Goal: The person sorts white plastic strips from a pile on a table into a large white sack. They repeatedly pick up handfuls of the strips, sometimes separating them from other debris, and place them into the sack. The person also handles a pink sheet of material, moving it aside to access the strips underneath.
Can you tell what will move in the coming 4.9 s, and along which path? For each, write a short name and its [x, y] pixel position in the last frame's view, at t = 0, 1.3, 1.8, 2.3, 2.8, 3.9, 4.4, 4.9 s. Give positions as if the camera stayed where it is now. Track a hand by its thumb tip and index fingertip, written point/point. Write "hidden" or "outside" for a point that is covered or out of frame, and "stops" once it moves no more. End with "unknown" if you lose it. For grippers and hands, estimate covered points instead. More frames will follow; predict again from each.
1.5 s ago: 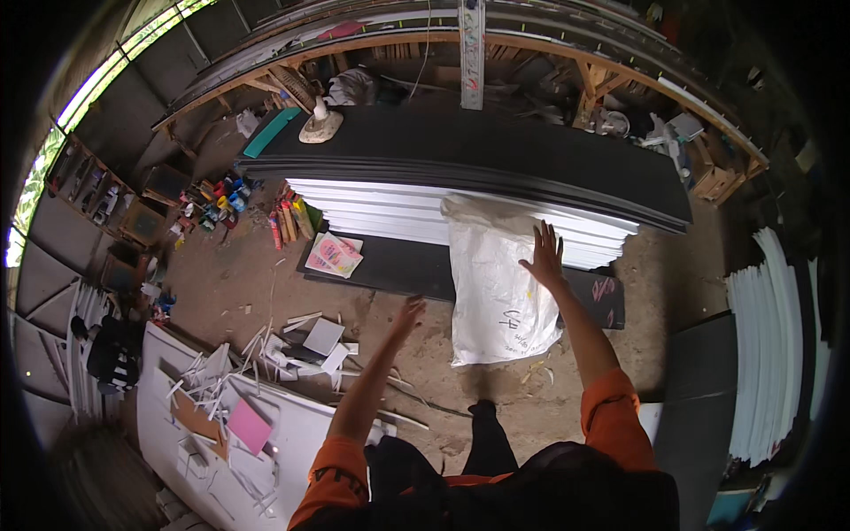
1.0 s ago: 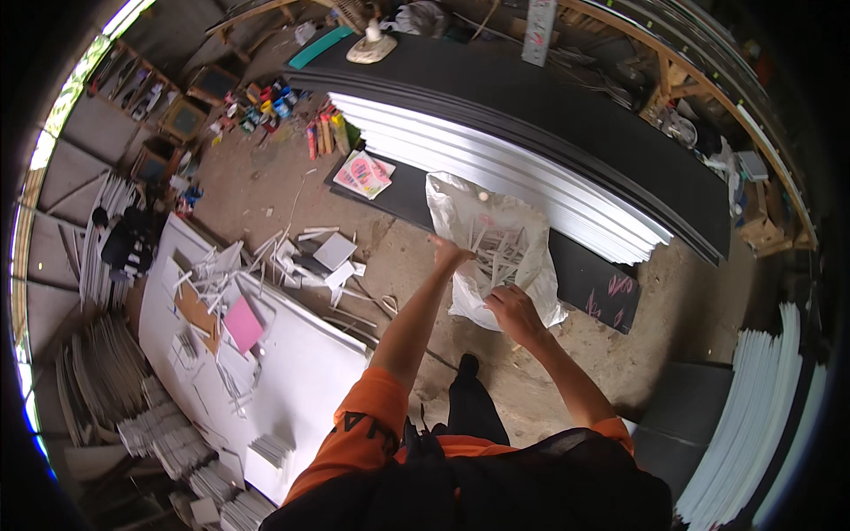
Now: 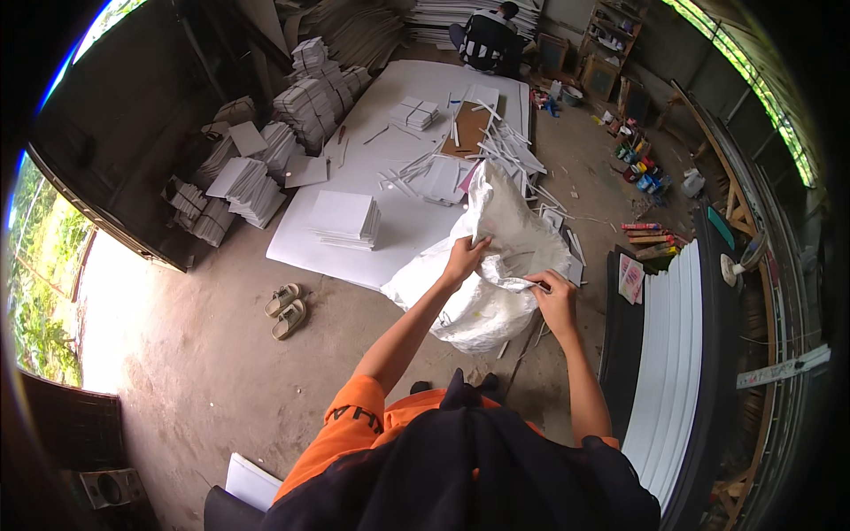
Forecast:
large white woven sack: [481, 265] [436, 174] [434, 181] [421, 178] [429, 197] [444, 172] stops
pink sheet: [469, 177] [469, 177] [469, 177] [469, 177] [469, 177] [480, 182] [485, 178] [469, 157]
left hand: [486, 237]/[485, 246] [413, 180]/[387, 185] [412, 189]/[408, 192] [392, 157]/[387, 162] [412, 167]/[405, 163] [472, 200]/[456, 201] [468, 187]/[459, 189] [473, 172]/[457, 173]
right hand: [532, 290]/[531, 279] [482, 179]/[473, 180] [457, 162]/[475, 159] [465, 182]/[460, 185] [471, 183]/[473, 187] [497, 196]/[503, 200] [502, 181]/[505, 182] [486, 164]/[488, 163]

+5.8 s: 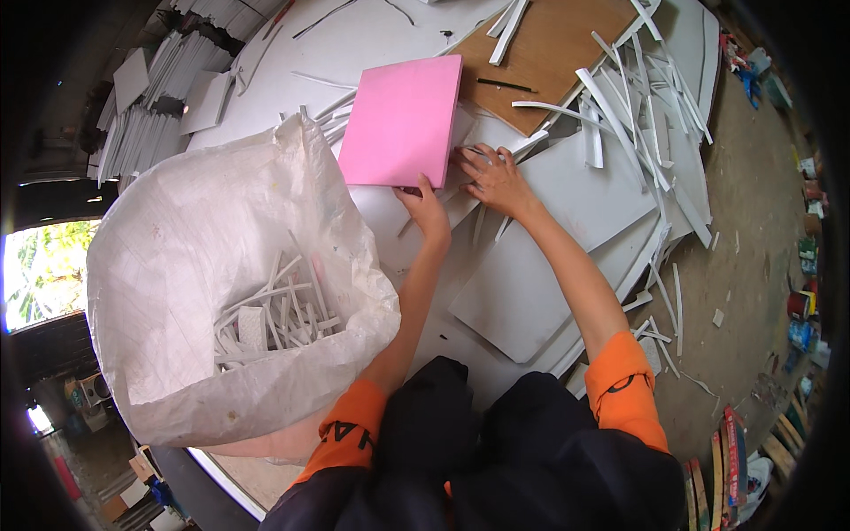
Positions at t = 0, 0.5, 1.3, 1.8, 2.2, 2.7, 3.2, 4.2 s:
white plastic sheet offcut: [584, 186] [584, 186] [613, 222] [711, 287] [696, 238] [664, 193] [661, 162] outside
grey-white plastic sheet offcut: [525, 292] [525, 292] [525, 292] [578, 260] [611, 263] [596, 216] [603, 196] [416, 21]
left hand: [423, 176]/[398, 174] [466, 217]/[465, 194] [537, 265]/[517, 238] [562, 177]/[543, 175] [599, 188]/[573, 173] [619, 281]/[633, 243] [613, 227]/[620, 219] [321, 60]/[299, 59]
right hand: [467, 187]/[464, 165] [556, 230]/[552, 210] [628, 237]/[644, 238] [699, 301]/[715, 303] [646, 285]/[661, 273] [631, 246]/[638, 246] [635, 216]/[646, 223] [486, 2]/outside

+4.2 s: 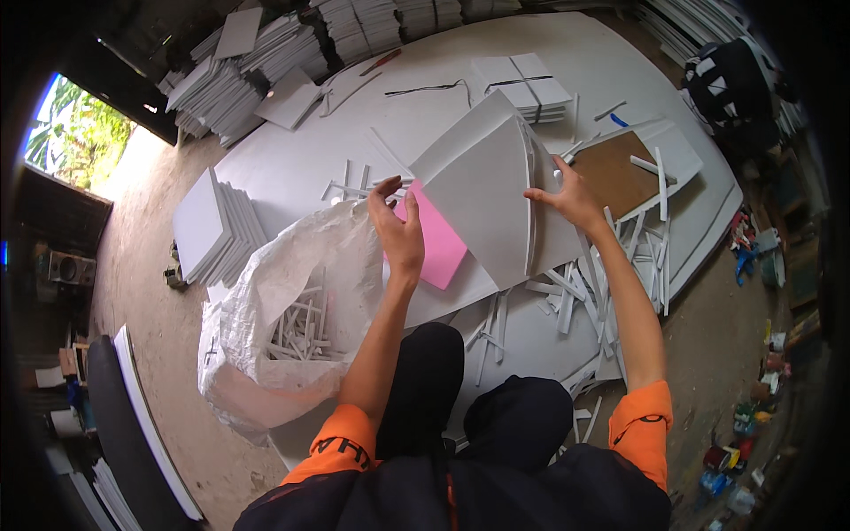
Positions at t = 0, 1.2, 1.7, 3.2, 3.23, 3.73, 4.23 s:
large white woven sack: [292, 316] [246, 373] [257, 352] [255, 367] [255, 369] [253, 352] [269, 326]
white plastic sheet offcut: [511, 173] [306, 286] [302, 306] [292, 330] [287, 331] [290, 335] [286, 327]
grey-white plastic sheet offcut: [478, 196] [315, 299] [309, 311] [295, 332] [291, 333] [291, 340] [284, 331]
left hand: [411, 196]/[397, 183] [222, 375]/[192, 352] [246, 360]/[211, 358] [207, 411]/[199, 403] [208, 411]/[199, 404] [269, 379]/[234, 406] [382, 254]/[357, 241]
right hand: [527, 199]/[550, 160] [320, 265]/[293, 222] [285, 290]/[277, 253] [281, 298]/[298, 288] [277, 296]/[293, 287] [286, 298]/[289, 266] [456, 192]/[469, 164]

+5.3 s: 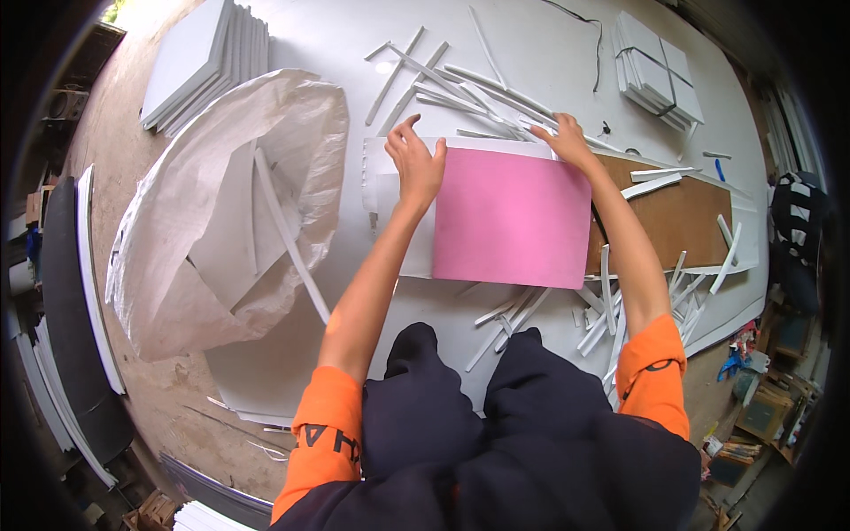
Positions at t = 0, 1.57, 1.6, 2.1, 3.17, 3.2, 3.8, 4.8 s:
large white woven sack: [228, 215] [228, 215] [228, 215] [228, 215] [228, 215] [228, 215] [203, 249] [226, 225]
bunch of long white plastic strips: [471, 96] [469, 46] [481, 35] [565, 24] [462, 171] [445, 189] [215, 203] [269, 183]
left hand: [442, 143]/[418, 119] [400, 83]/[391, 87] [402, 77]/[396, 82] [527, 74]/[514, 52] [310, 219]/[299, 194] [265, 240]/[256, 223] [124, 298]/[117, 312] [472, 100]/[458, 48]
right hand: [532, 128]/[556, 110] [501, 84]/[515, 71] [502, 76]/[518, 63] [531, 33]/[546, 33] [506, 225]/[501, 181] [498, 233]/[486, 190] [248, 198]/[238, 185] [617, 116]/[612, 105]

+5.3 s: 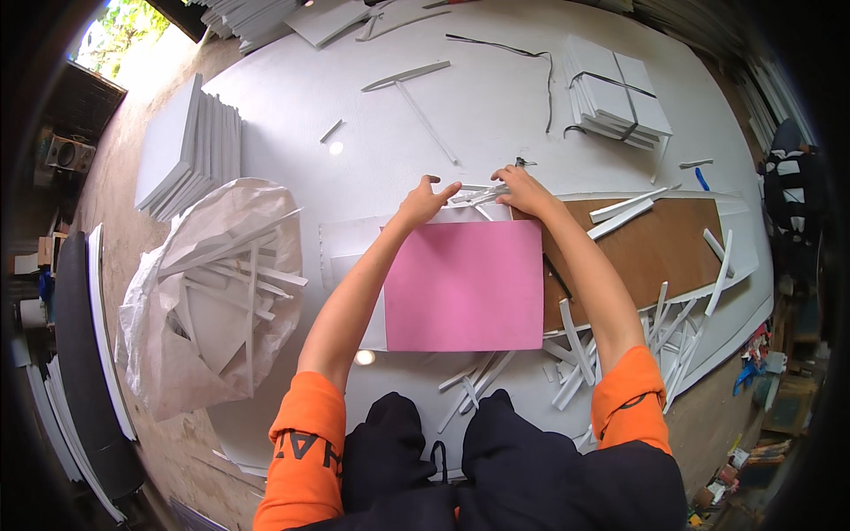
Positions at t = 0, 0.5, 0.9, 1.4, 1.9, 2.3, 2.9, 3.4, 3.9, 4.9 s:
large white woven sack: [212, 295] [212, 295] [212, 295] [212, 295] [212, 295] [212, 295] [194, 330] [200, 330] [196, 308] [230, 281]
small bunch of white plastic strips: [478, 195] [463, 163] [443, 123] [396, 95] [389, 118] [430, 86] [250, 279] hidden hidden hidden
left hand: [459, 190]/[432, 185] [455, 163]/[443, 155] [405, 160]/[383, 144] unknown
right hand: [501, 200]/[496, 180] [480, 176]/[487, 169] [442, 141]/[456, 136] [413, 91]/[410, 85] [408, 131]/[402, 117] [403, 92]/[406, 88] [265, 294]/[268, 284] [220, 334]/[204, 299] [262, 291]/[245, 267] [607, 238]/[616, 212]

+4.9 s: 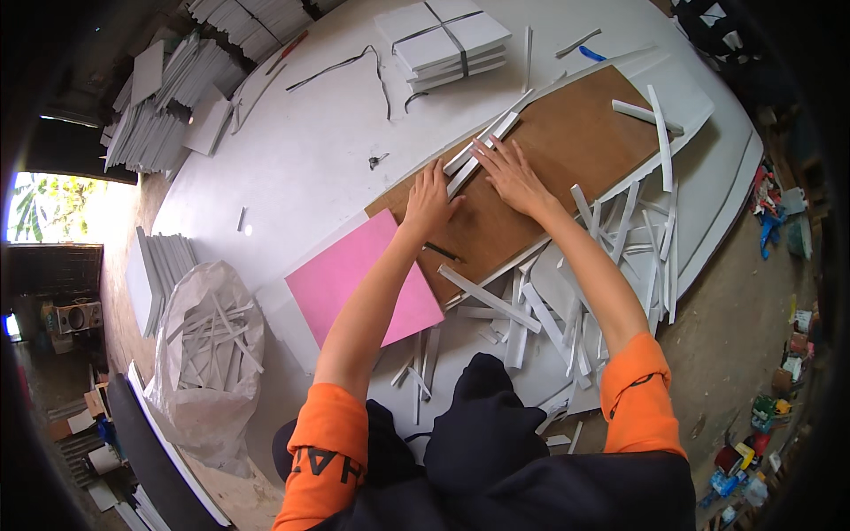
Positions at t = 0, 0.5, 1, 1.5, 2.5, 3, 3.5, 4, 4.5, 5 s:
large bunch of white strips and offcuts: [481, 150] [486, 165] [629, 242] [644, 354] [562, 290] [489, 237] [333, 198] [273, 276] [236, 354] [237, 339]
left hand: [461, 195]/[443, 160] [458, 176]/[453, 163] [512, 246]/[489, 208] [548, 294]/[521, 260] [581, 283]/[559, 255] [491, 219]/[471, 192] [308, 179]/[307, 169] [265, 282]/[269, 277] [215, 353]/[218, 361] [222, 357]/[217, 373]
right hand: [487, 178]/[478, 150] [495, 173]/[491, 159] [627, 253]/[637, 240] [643, 379]/[652, 373] [547, 303]/[584, 282] [497, 283]/[521, 225] [353, 165]/[380, 92] [267, 301]/[274, 223] [217, 359]/[225, 328] [216, 352]/[215, 323]

